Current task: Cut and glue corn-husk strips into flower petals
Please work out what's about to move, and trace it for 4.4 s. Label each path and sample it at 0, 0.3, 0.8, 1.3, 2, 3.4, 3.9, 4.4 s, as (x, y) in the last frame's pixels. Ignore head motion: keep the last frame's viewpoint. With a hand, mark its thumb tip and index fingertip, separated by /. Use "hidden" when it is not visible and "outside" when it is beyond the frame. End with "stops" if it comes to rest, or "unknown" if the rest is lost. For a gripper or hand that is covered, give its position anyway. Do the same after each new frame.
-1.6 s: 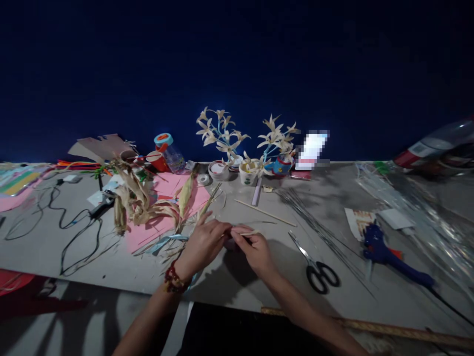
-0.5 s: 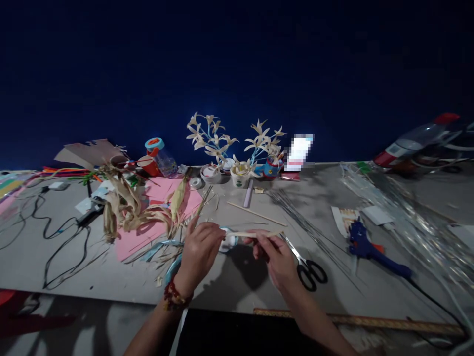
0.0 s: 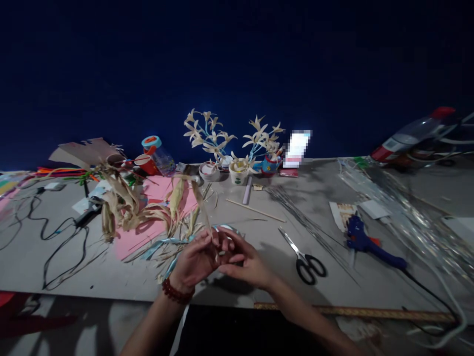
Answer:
pale corn-husk strip: (208, 227) (208, 234) (199, 227) (68, 235) (281, 244) (273, 233) (265, 227) (255, 232)
left hand: (211, 234)/(213, 244) (214, 240)/(215, 250) (195, 240)/(197, 249) (104, 235)/(120, 229) (238, 240)/(245, 238) (184, 240)/(192, 252) unknown
right hand: (221, 268)/(222, 230) (223, 256)/(224, 245) (249, 231)/(246, 227) (254, 230)/(253, 223) (250, 243)/(246, 238) (257, 234)/(251, 233) (258, 228)/(252, 229) (248, 237)/(246, 231)

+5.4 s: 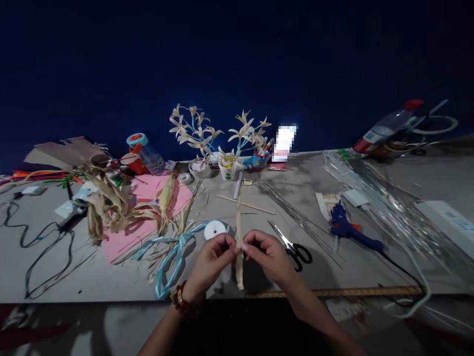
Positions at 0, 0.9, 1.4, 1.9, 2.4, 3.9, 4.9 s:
pale corn-husk strip: (239, 242) (239, 244) (239, 242) (300, 224) (261, 238) (247, 226) (237, 223)
black-handled scissors: (291, 248) (291, 248) (291, 248) (291, 248) (291, 248) (292, 247) (281, 257)
left hand: (240, 248)/(234, 252) (240, 246)/(235, 252) (238, 249)/(237, 256) (159, 232)/(156, 241) (252, 250)/(252, 250) (235, 238)/(236, 242) (235, 237)/(236, 240)
right hand: (241, 246)/(244, 251) (241, 249)/(246, 252) (244, 249)/(246, 252) (299, 220)/(302, 224) (263, 233)/(267, 241) (297, 253)/(300, 249) (288, 267)/(283, 262)

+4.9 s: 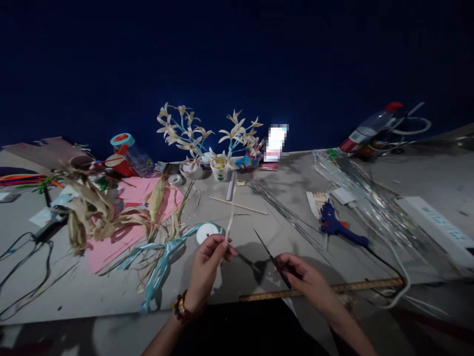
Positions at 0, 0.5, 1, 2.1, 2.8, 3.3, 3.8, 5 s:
pale corn-husk strip: (230, 225) (236, 233) (241, 234) (247, 221) (256, 224) (255, 221) (236, 231) (240, 229)
black-handled scissors: (274, 260) (257, 254) (257, 255) (257, 255) (257, 255) (257, 255) (257, 255) hidden
wooden skewer: (238, 206) (238, 206) (239, 206) (228, 231) (227, 232) (227, 233) (233, 233) (231, 231)
right hand: (281, 268)/(276, 263) (268, 259)/(267, 256) (258, 219)/(256, 219) (237, 235)/(240, 245) (234, 236)/(239, 250) (235, 238)/(236, 248) (238, 232)/(243, 248) (235, 239)/(240, 252)

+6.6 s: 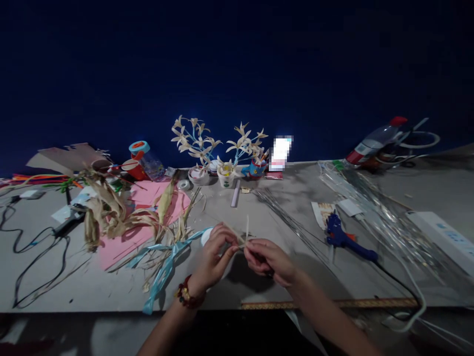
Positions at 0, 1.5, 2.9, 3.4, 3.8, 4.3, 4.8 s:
pale corn-husk strip: (247, 235) (248, 235) (242, 235) (244, 245) (238, 238) (246, 243) (203, 239)
wooden skewer: (243, 240) (239, 240) (233, 241) (244, 239) (233, 243) (252, 224) (268, 222)
left hand: (236, 246)/(237, 249) (232, 247)/(233, 250) (237, 251)/(238, 250) (239, 251)/(237, 255) (239, 250)/(240, 252) (236, 250)/(234, 252) (203, 250)/(202, 252)
right hand: (245, 241)/(253, 262) (243, 243)/(250, 265) (240, 245)/(246, 259) (248, 241)/(255, 258) (240, 248)/(248, 263) (258, 229)/(267, 249) (274, 225)/(272, 229)

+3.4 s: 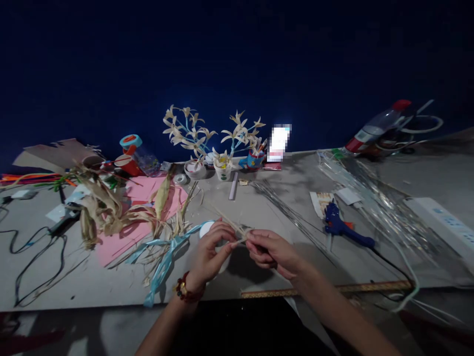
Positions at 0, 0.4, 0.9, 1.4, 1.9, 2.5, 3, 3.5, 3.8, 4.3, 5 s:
pale corn-husk strip: (241, 238) (236, 231) (243, 236) (200, 234) (211, 237) (230, 243) (249, 245) (247, 247) (242, 246) (239, 243) (228, 230)
black-handled scissors: hidden hidden (261, 253) (261, 253) (261, 253) (261, 253) (261, 253) (261, 253) (261, 252) (274, 262) (256, 268)
wooden skewer: (241, 232) (231, 236) (249, 217) (266, 214) stops
left hand: (236, 244)/(235, 248) (237, 243)/(238, 245) (233, 243)/(232, 245) (200, 245)/(199, 246) (209, 250)/(208, 251) (227, 253)/(226, 254) (239, 261)/(239, 259) (241, 259)/(239, 260) (237, 257)/(237, 257) (237, 254)/(234, 254) (224, 239)/(224, 242)
right hand: (245, 234)/(253, 250) (238, 241)/(246, 256) (256, 222)/(265, 240) (272, 216)/(271, 220) (246, 222)/(246, 222) (245, 228)/(243, 231) (251, 232)/(259, 238) (259, 240)/(255, 241) (272, 259)/(266, 251) (288, 271)/(284, 267) (257, 278)/(260, 272)

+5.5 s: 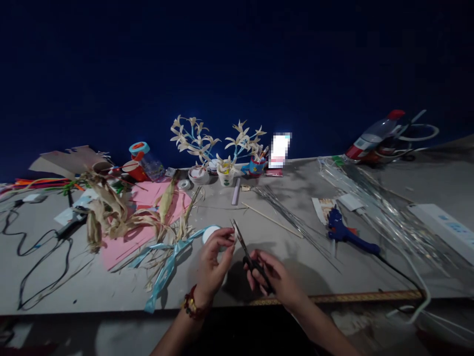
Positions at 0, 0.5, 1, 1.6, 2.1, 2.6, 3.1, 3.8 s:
left hand: (231, 248)/(232, 250) (225, 238)/(229, 244) (236, 249)/(233, 248) (232, 240)/(231, 247) (233, 239)/(231, 248) (233, 239)/(231, 250) (235, 239)/(233, 251) (238, 237)/(236, 246)
right hand: (249, 269)/(249, 267) (244, 269)/(248, 263) (245, 269)/(251, 267) (243, 270)/(249, 272) (243, 271)/(256, 275) (243, 270)/(258, 275) (245, 272)/(261, 276) unknown

